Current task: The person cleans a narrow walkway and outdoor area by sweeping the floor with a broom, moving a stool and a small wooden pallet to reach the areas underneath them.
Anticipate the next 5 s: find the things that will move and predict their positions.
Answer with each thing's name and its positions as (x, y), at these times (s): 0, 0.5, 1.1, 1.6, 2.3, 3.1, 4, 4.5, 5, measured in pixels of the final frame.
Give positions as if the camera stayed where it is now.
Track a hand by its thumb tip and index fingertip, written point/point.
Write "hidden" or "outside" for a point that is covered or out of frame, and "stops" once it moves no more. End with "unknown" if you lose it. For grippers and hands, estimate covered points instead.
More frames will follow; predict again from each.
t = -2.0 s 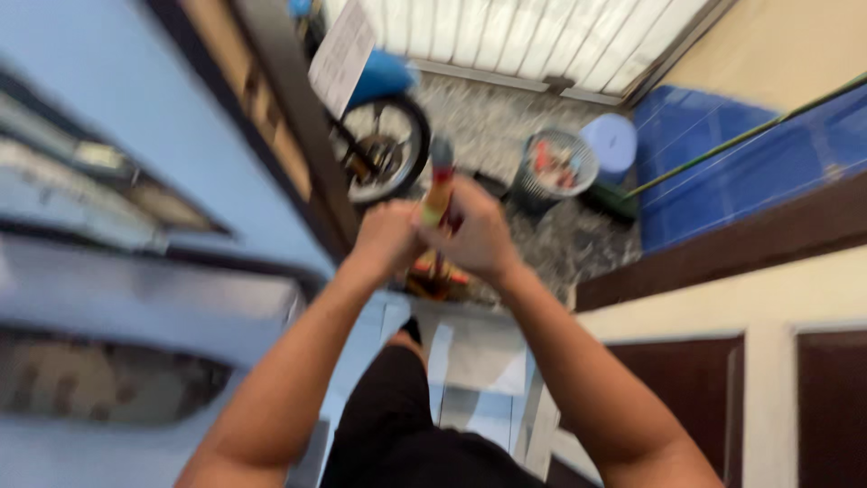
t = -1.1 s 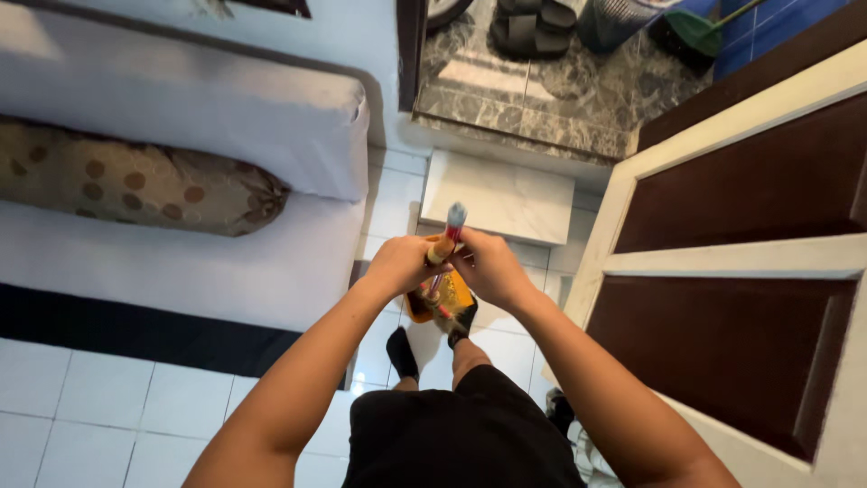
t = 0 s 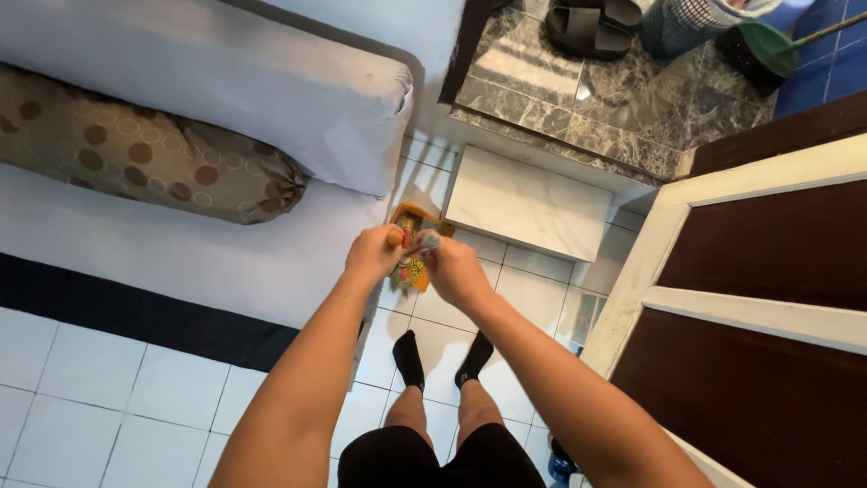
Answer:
red-handled straw broom: (413, 253) (439, 254) (384, 218) (381, 220) (440, 164) stops
orange long-handled dustpan: (413, 251) (413, 250) (406, 245) (410, 228) (401, 225) stops
pair of dark gray slides: (592, 27) (592, 27) (592, 27) (592, 27) (592, 27) (592, 27) (589, 11) (594, 26) (559, 83)
left hand: (398, 241)/(402, 238) (392, 229)/(393, 218) (397, 233)/(383, 211) (408, 246)/(396, 237) (618, 99)/(639, 128) (616, 35)/(611, 49) (534, 30)/(534, 40) (539, 32)/(541, 41) (541, 57)/(541, 68)
right hand: (419, 254)/(416, 245) (426, 230)/(426, 215) (389, 202)/(390, 185) (484, 244)/(492, 235) (654, 148)/(656, 117) (617, 96)/(613, 103) (582, 5)/(600, 6) (603, 23)/(589, 21) (589, 80)/(577, 86)

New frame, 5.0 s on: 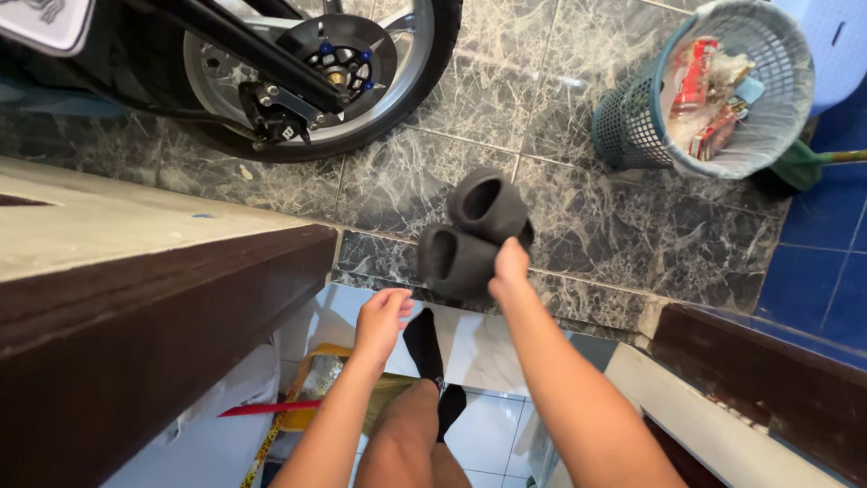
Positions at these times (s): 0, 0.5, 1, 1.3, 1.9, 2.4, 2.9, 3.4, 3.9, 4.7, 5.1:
pair of dark gray slides: (474, 233) (412, 233) (387, 213) stops
blue plastic stool: (829, 54) (829, 54) (829, 54) (829, 54) (829, 54) (829, 54) (829, 54) (830, 17) outside hidden outside
left hand: (401, 292)/(411, 292) (372, 336)/(382, 336) (468, 257)/(484, 259) (631, 200)/(662, 236) (456, 278)/(450, 285) (863, 46)/(834, 75) outside outside outside unknown
right hand: (510, 239)/(498, 238) (409, 239)/(408, 237) (496, 273)/(489, 244) (612, 264)/(603, 250) outside outside/(852, 135) (802, 47)/(828, 41) (783, 30)/(861, 10) outside unknown

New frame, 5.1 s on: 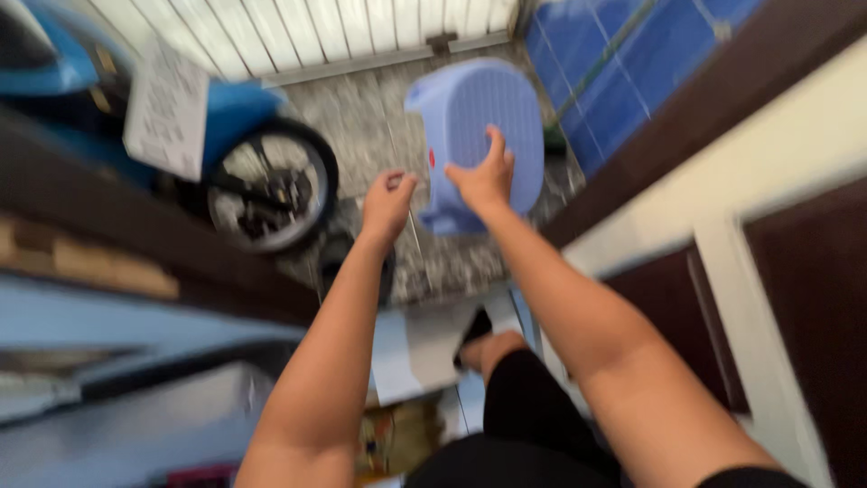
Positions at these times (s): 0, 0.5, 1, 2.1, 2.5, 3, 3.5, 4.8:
blue plastic stool: (478, 142) (443, 346) outside outside outside outside outside (761, 428)
pair of black buckled sandals: hidden hidden hidden (734, 412) (734, 412) (734, 412) (734, 412) outside
cream door with brown panels: (732, 298) (732, 298) (732, 298) (669, 406) (567, 381) stops
left hand: (414, 173)/(401, 169) (407, 354)/(408, 340) outside outside outside outside outside outside
right hand: (448, 173)/(493, 131) (419, 381)/(473, 334) outside outside outside outside outside outside

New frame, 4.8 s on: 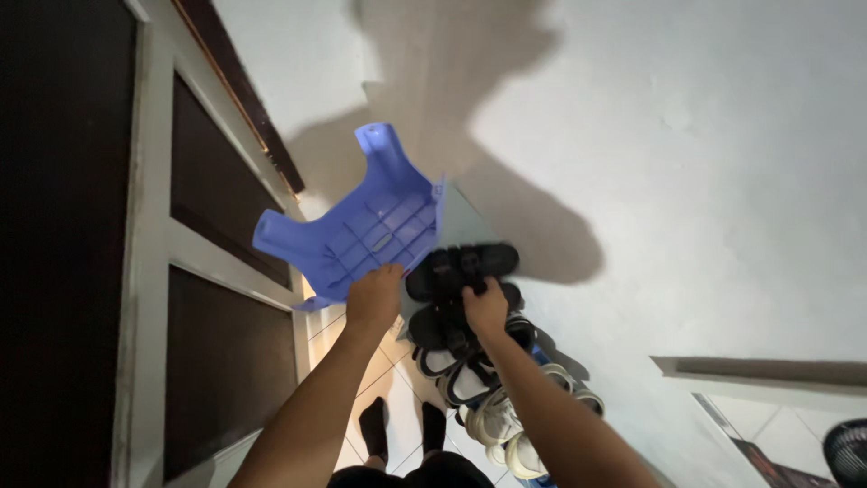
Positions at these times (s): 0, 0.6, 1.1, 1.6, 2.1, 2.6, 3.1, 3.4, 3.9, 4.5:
blue plastic stool: (359, 228) (428, 232) stops
pair of black buckled sandals: (463, 291) (528, 381) (522, 390) (497, 292) (430, 231) (436, 249) stops
cream door with brown panels: (149, 244) (149, 244) (149, 244) (149, 244) (149, 244) (149, 244) (149, 244) (149, 244) (171, 252) (231, 262)
left hand: (391, 281)/(395, 275) (454, 285)/(456, 279) (463, 294)/(463, 287) (390, 308)/(393, 300) (350, 315)/(350, 304) (382, 299)/(377, 285) (302, 340)/(364, 315) outside/(325, 475) outside outside
right hand: (468, 289)/(481, 279) (534, 381)/(540, 373) (533, 387)/(538, 377) (514, 294)/(514, 290) (436, 215)/(439, 213) (454, 238)/(452, 234) (348, 373)/(334, 344) (302, 398)/(306, 389) outside outside

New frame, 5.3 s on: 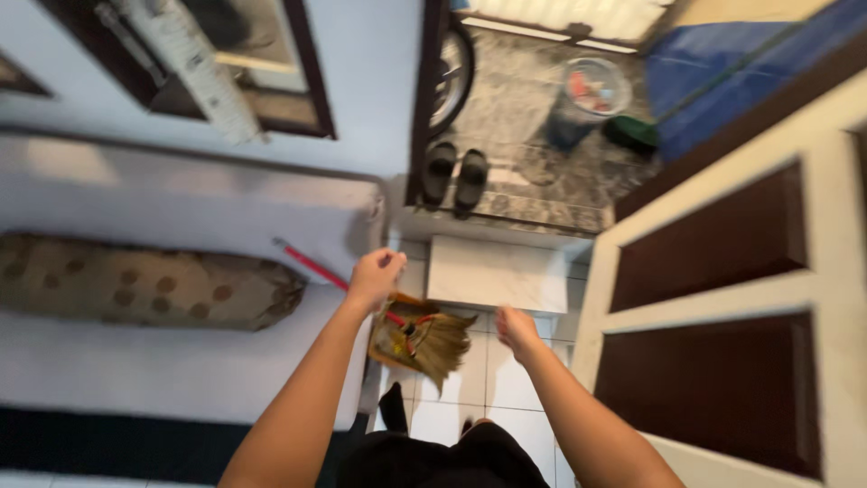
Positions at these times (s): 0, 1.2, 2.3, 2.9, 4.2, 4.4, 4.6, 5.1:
red-handled straw broom: (379, 312) (370, 306) (531, 335) (549, 262) (518, 180) (516, 187) (516, 192) (541, 168)
pair of dark gray slides: (454, 178) (454, 178) (454, 178) (454, 178) (454, 178) (454, 178) (451, 175) (510, 112)
left hand: (403, 255)/(403, 266) (258, 313)/(269, 314) (425, 168)/(429, 175) (522, 171)/(516, 181) (475, 161)/(459, 168) (466, 161)/(444, 171) (453, 165)/(436, 184) (509, 110)/(507, 111)
right hand: (498, 307)/(503, 317) (299, 271)/(305, 272) (594, 376)/(585, 358) (602, 327)/(607, 331) (547, 167)/(548, 176) (539, 171)/(539, 179) (534, 174)/(534, 182) (581, 162)/(583, 167)

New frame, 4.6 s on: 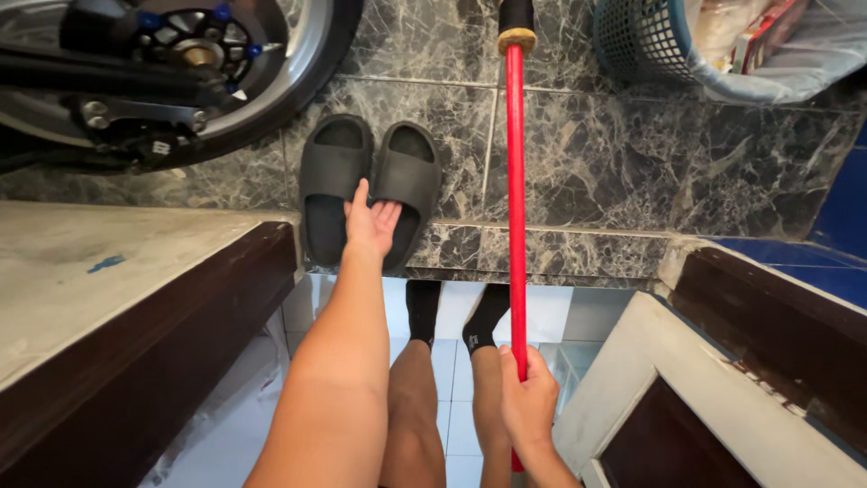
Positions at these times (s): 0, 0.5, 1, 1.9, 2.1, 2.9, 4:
red-handled straw broom: (516, 176) (642, 147) outside outside outside outside outside
pair of dark gray slides: (370, 190) (475, 123) outside outside outside (489, 137) (118, 307)
mesh trash basket with liner: (732, 43) (732, 43) (732, 43) outside outside (488, 161) outside
left hand: (363, 187)/(344, 203) (461, 148)/(455, 147) outside (708, 100)/(677, 88) (719, 101)/(688, 86) (453, 236)/(429, 200) outside/(129, 479)
right hand: (506, 349)/(506, 357) (614, 452)/(616, 451) outside/(863, 453) outside outside outside outside

